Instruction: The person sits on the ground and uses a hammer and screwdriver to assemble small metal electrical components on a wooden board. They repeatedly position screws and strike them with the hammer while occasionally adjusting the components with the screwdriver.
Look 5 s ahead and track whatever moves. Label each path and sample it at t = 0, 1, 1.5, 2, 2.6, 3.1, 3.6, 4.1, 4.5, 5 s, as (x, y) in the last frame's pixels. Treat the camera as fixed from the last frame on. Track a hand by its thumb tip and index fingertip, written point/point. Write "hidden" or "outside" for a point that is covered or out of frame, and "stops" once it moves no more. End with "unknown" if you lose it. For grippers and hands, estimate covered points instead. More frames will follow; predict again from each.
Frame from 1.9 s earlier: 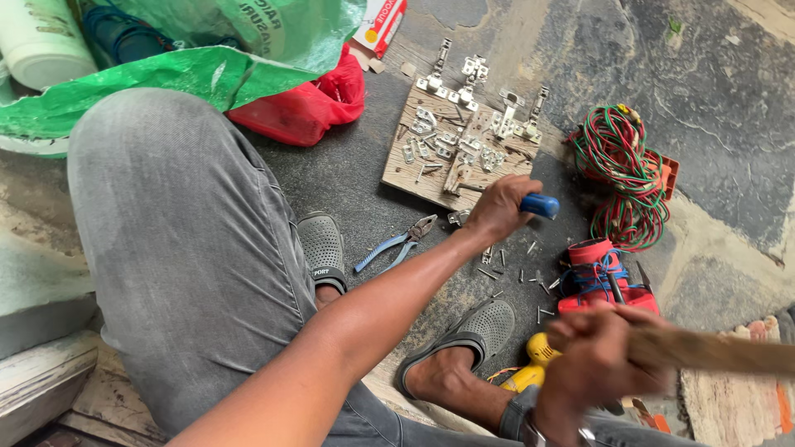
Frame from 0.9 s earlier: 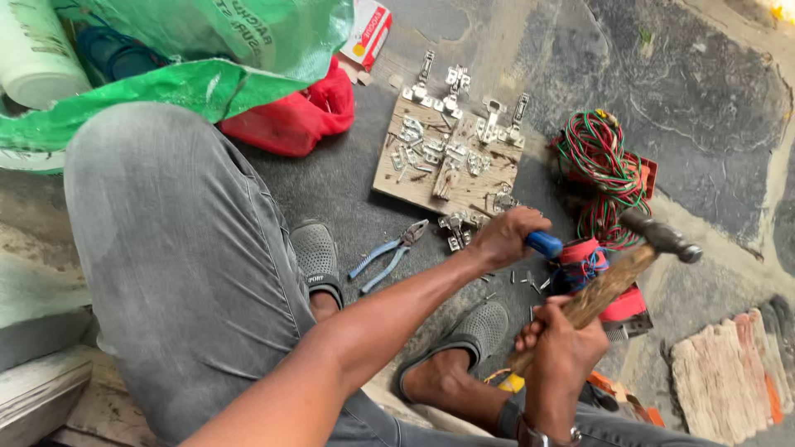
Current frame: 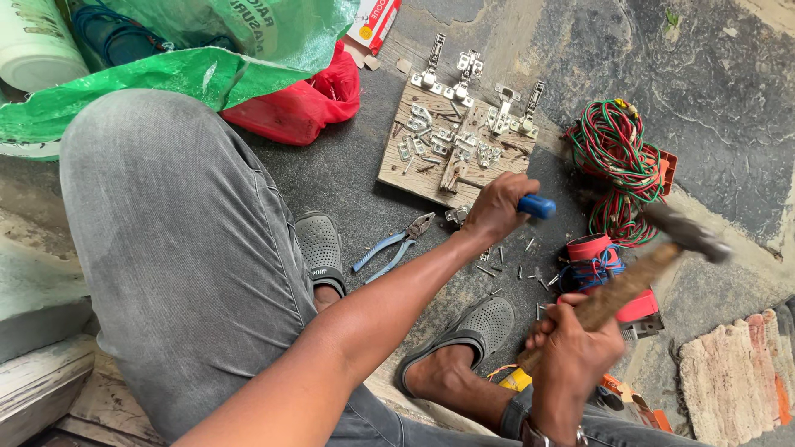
ball-peen hammer with wooden handle: (625, 287) (564, 271) (673, 312) (658, 302) (539, 251) (553, 272) (649, 305) (640, 302) (649, 307) (650, 303)
blue-handled screwdriver: (524, 202) (509, 198) (534, 209) (515, 204) (512, 189) (515, 204) (516, 205) (521, 218) stops
left hand: (529, 202)/(525, 203) (513, 202)/(508, 194) (537, 205)/(534, 208) (521, 196)/(518, 206) (522, 198)/(515, 193) (528, 206)/(524, 193) (524, 213)/(523, 213) stops
right hand: (559, 302)/(568, 297) (528, 292)/(527, 297) (593, 327)/(608, 318) (584, 321)/(597, 313) (514, 282)/(517, 279) (518, 296)/(519, 295) (577, 314)/(586, 312) stops

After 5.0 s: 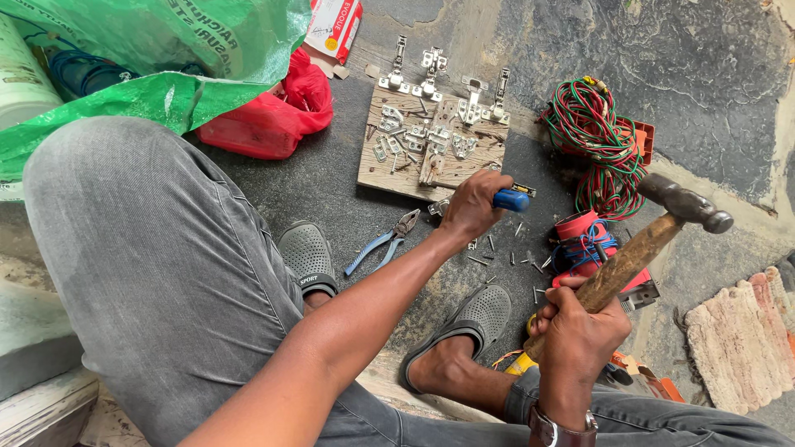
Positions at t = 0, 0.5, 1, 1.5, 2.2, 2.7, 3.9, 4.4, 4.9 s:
ball-peen hammer with wooden handle: (626, 264) (629, 265) (683, 305) (564, 257) (641, 274) (641, 271) (567, 290) (648, 277) (636, 271)
blue-handled screwdriver: (499, 197) (496, 197) (497, 195) (493, 182) (501, 226) (506, 205) (503, 204) (480, 156) (509, 190)
left hand: (507, 191)/(501, 199) (507, 190)/(498, 200) (509, 188)/(502, 195) (502, 194)/(498, 194) (496, 230)/(505, 229) (512, 204)/(510, 210) (508, 216)/(515, 202) (513, 152)/(500, 165) (525, 184)/(514, 192)
right hand: (558, 286)/(567, 281) (560, 287)/(567, 282) (586, 298)/(600, 297) (512, 294)/(521, 294) (561, 289)/(570, 289) (560, 286)/(571, 287) (491, 285)/(495, 283) (563, 288)/(577, 290) (557, 289)/(569, 287)

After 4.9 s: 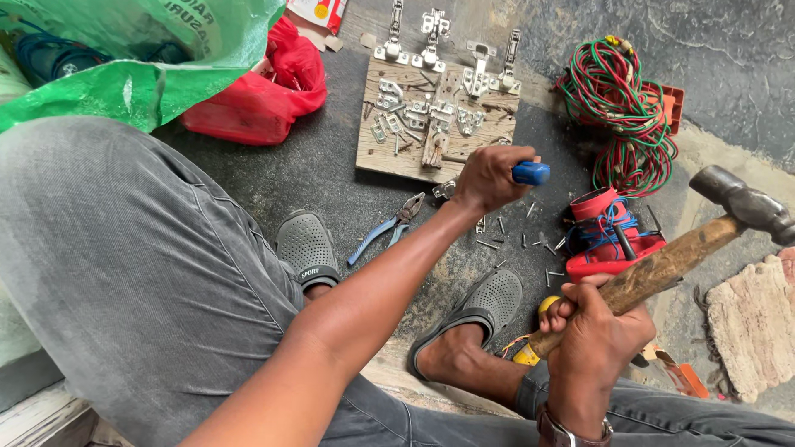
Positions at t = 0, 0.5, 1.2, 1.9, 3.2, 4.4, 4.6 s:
ball-peen hammer with wooden handle: (665, 266) (674, 265) (706, 283) (635, 259) (649, 255) (632, 248) (630, 244)
blue-handled screwdriver: (518, 171) (516, 171) (517, 173) (514, 177) (523, 172) (408, 83) (401, 98)
left hand: (536, 164)/(524, 173) (538, 167)/(521, 171) (537, 167)/(520, 174) (529, 175)/(523, 173) (527, 176)/(521, 170) (440, 59)/(426, 87) (432, 84)/(424, 95)
right hand: (572, 284)/(587, 283) (577, 284)/(590, 282) (600, 291)/(612, 293) (556, 281)/(568, 283) (566, 278)/(573, 277) (556, 280)/(568, 278) (555, 284)/(562, 281)

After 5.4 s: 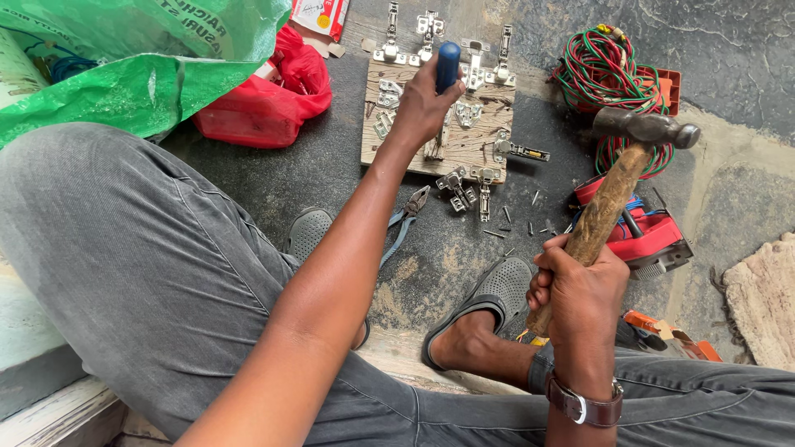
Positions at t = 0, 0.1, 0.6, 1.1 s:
ball-peen hammer with wooden handle: (606, 206) (606, 207) (688, 155) (579, 129)
blue-handled screwdriver: (445, 79) (443, 80) (460, 99) (467, 115)
left hand: (464, 83)/(458, 76) (463, 84)/(455, 75) (475, 106)/(471, 88) (472, 135)/(466, 111)
right hand: (545, 253)/(550, 245) (546, 254)/(552, 247) (584, 224)/(592, 219) (543, 213)/(548, 211)

